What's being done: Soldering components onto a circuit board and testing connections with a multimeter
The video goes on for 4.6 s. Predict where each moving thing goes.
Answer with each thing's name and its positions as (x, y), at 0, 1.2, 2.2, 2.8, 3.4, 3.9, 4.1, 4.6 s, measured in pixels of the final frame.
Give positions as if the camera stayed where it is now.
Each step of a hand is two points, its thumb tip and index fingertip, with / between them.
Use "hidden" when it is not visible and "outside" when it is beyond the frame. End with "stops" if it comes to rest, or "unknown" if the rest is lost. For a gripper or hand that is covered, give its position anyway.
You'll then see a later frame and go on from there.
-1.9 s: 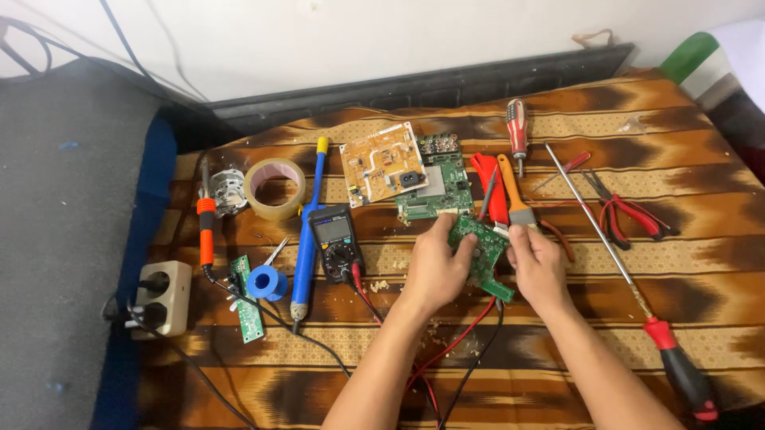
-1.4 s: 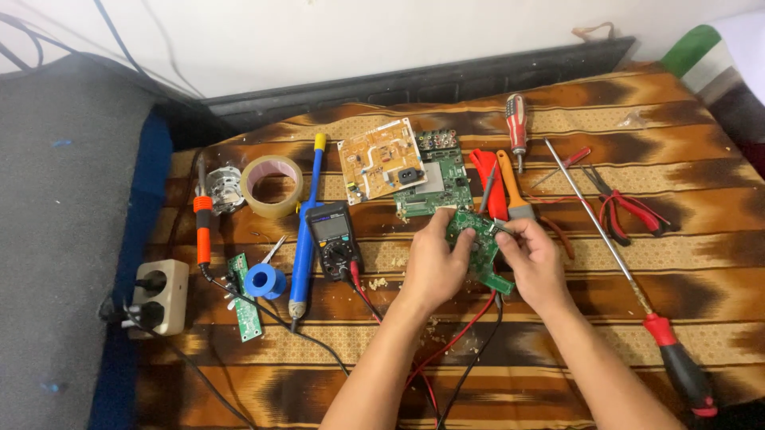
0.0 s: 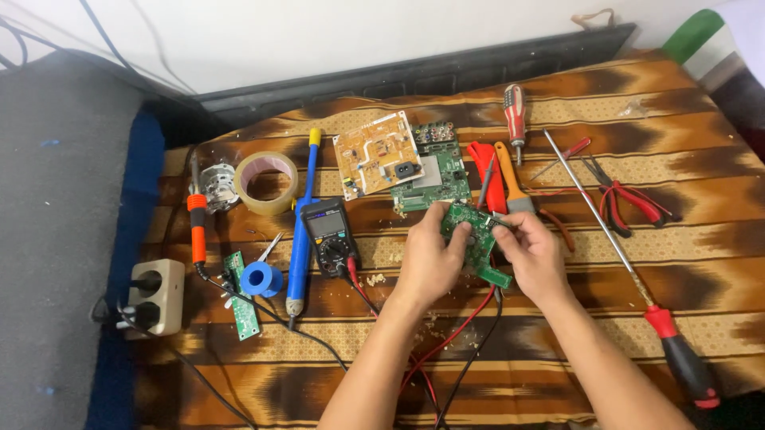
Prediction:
L-shaped green circuit board: (476, 238) (478, 236) (451, 256) (448, 261) (448, 254) (446, 246) (448, 241) (434, 244)
small silver rectangular component: (496, 220) (529, 207) (543, 165) stops
red utility knife: (490, 179) (490, 179) (490, 179) (494, 183) (497, 188) (523, 214) (535, 230) (515, 242)
left hand: (463, 227)/(457, 214) (464, 227)/(461, 216) (440, 246)/(435, 225) (442, 248)/(442, 231) (439, 241)/(440, 219) (431, 226)/(432, 205) (433, 222)/(430, 203) (430, 210)/(424, 206)
right hand: (494, 229)/(496, 229) (530, 215)/(531, 205) (533, 225)/(538, 205) (525, 219)/(519, 200) (514, 218)/(509, 184) (532, 231)/(549, 215) (558, 237)/(583, 225) (500, 250)/(476, 244)

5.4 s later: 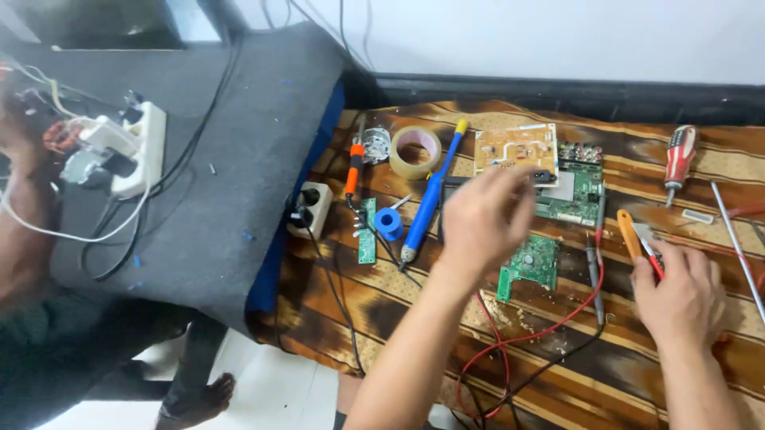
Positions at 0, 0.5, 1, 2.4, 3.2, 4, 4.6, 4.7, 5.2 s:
red utility knife: (654, 259) (651, 263) (672, 286) stops
orange soldering iron: (355, 162) (352, 158) (560, 311) (584, 303) (590, 345) (581, 344) (582, 348) (583, 348) (594, 351)
blue solder wire spool: (388, 223) (388, 223) (388, 223) (522, 312) (511, 291) stops
left hand: (530, 186)/(539, 169) (355, 169)/(348, 173) (559, 363)/(541, 321) (546, 317)/(544, 305) (523, 277)/(514, 278) (526, 278)/(518, 282) (529, 280)/(521, 282) (530, 280)/(522, 282) (525, 273)/(515, 280)
right hand: (638, 263)/(651, 247) (634, 263)/(647, 247) (530, 346)/(536, 309) (568, 316)/(567, 301) (585, 366)/(598, 345) (580, 364)/(592, 344) (583, 370)/(594, 350) (582, 370)/(595, 350) (600, 375)/(606, 352)

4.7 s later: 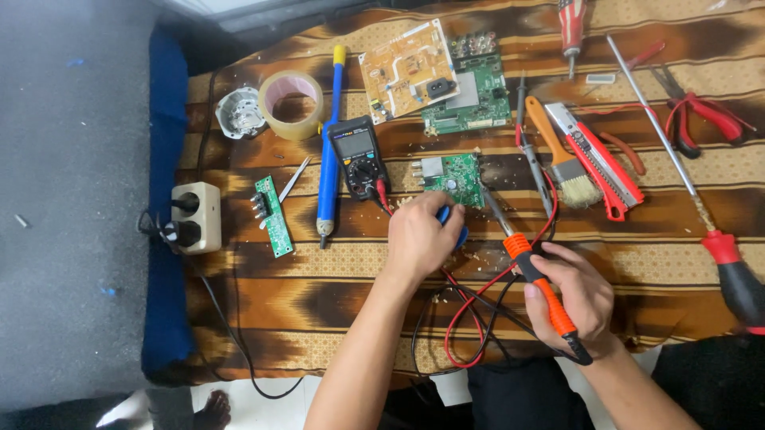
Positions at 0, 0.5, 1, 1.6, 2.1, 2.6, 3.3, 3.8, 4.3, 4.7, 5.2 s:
L-shaped green circuit board: (454, 179) (454, 179) (454, 179) (454, 179) (454, 179) (457, 184) (470, 181) (458, 226) (473, 227) (479, 207) (479, 207)
orange soldering iron: (527, 264) (538, 266) (529, 265) (524, 270) (522, 271) (528, 264) (554, 223) (538, 208) (521, 220) (538, 232) (532, 291)
blue solder wire spool: (452, 225) (446, 222) (448, 225) (449, 227) (443, 224) (437, 222) (448, 204) (443, 265) (434, 239) (435, 257) (414, 244)
left hand: (459, 207)/(452, 211) (451, 202)/(444, 213) (455, 207)/(448, 217) (457, 209)/(450, 217) (451, 202)/(445, 213) (442, 199)/(435, 211) (457, 186)/(446, 189) (441, 247)/(433, 249) (435, 216)/(429, 219) (435, 232)/(433, 232) (429, 218)/(426, 218)
right hand: (533, 285)/(540, 260) (550, 287)/(550, 260) (537, 285)/(542, 259) (530, 292)/(536, 270) (525, 292)/(532, 269) (534, 285)/(540, 261) (535, 257)/(541, 225) (524, 243)/(528, 208) (493, 269)/(508, 226) (507, 275)/(519, 237) (539, 309)/(537, 282)

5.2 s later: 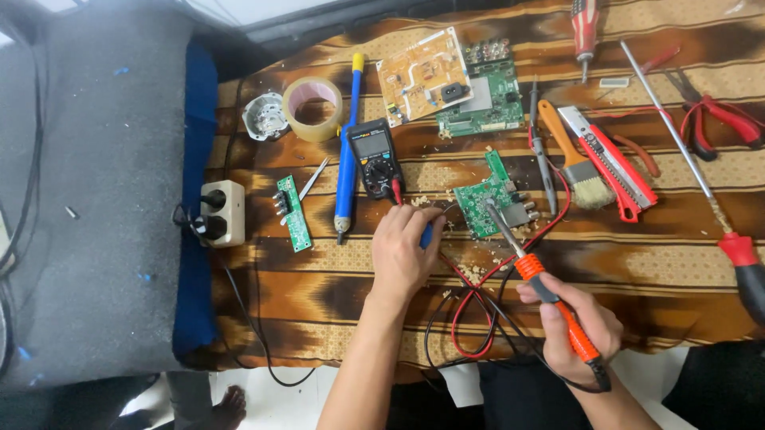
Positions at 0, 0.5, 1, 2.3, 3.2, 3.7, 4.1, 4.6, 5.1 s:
L-shaped green circuit board: (489, 204) (480, 192) (484, 182) stops
orange soldering iron: (541, 285) (520, 217) (577, 235) (559, 243) stops
blue solder wire spool: (427, 235) (422, 231) (433, 224) (444, 223) stops
left hand: (441, 215)/(438, 214) (431, 216)/(430, 215) (441, 208)/(440, 203) (449, 208)/(448, 200) (452, 205)/(451, 200) stops
right hand: (548, 302)/(546, 277) (508, 242)/(512, 209) (609, 238)/(576, 223) (583, 245)/(557, 230) stops

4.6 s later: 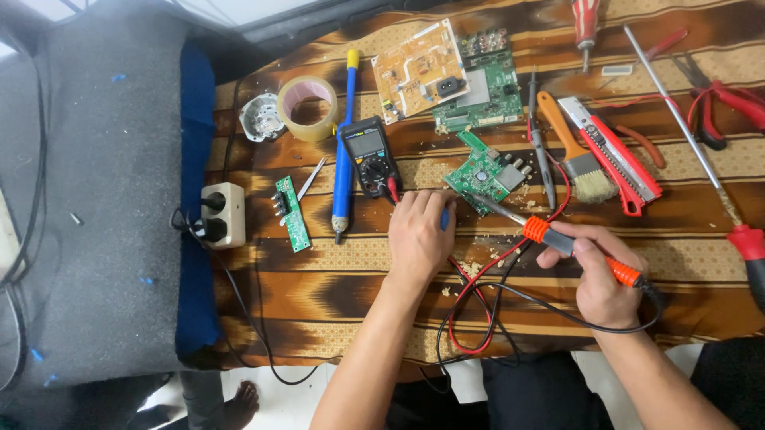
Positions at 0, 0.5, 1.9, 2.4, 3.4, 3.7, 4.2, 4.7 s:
orange soldering iron: (556, 240) (558, 240) (560, 241) (557, 239) (564, 244) (538, 254) (527, 244) (524, 242)
left hand: (451, 201)/(452, 196) (450, 202)/(448, 196) (426, 217)/(426, 204) (441, 213)/(440, 204) stops
right hand: (582, 242)/(556, 226) (582, 241)/(556, 226) (586, 243)/(558, 226) (584, 241)/(556, 225) (590, 249)/(564, 230) (558, 259)/(537, 240) (543, 246)/(527, 229) (539, 244)/(524, 227)

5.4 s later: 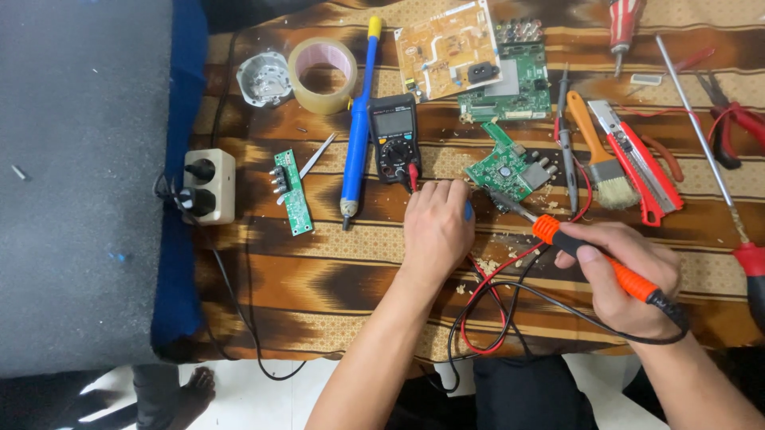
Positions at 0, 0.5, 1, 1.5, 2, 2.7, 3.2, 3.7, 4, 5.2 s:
orange soldering iron: (568, 242) (569, 244) (569, 243) (570, 243) (569, 242) (574, 241) (605, 243) (597, 237) (596, 237) (591, 238)
left hand: (464, 208)/(461, 199) (461, 207)/(460, 199) (463, 208)/(460, 197) (461, 207)/(460, 198) (463, 207)/(459, 197) (461, 207)/(458, 199) (455, 195)/(453, 192) (482, 197)/(469, 172) (476, 196)/(471, 170) (459, 202)/(468, 180)
right hand: (586, 245)/(567, 226) (588, 247)/(568, 228) (590, 246)/(568, 229) (592, 246)/(570, 228) (590, 245)/(568, 229) (594, 245)/(573, 224) (640, 250)/(605, 227) (631, 239)/(594, 222) (628, 239)/(592, 222) (623, 239)/(586, 225)

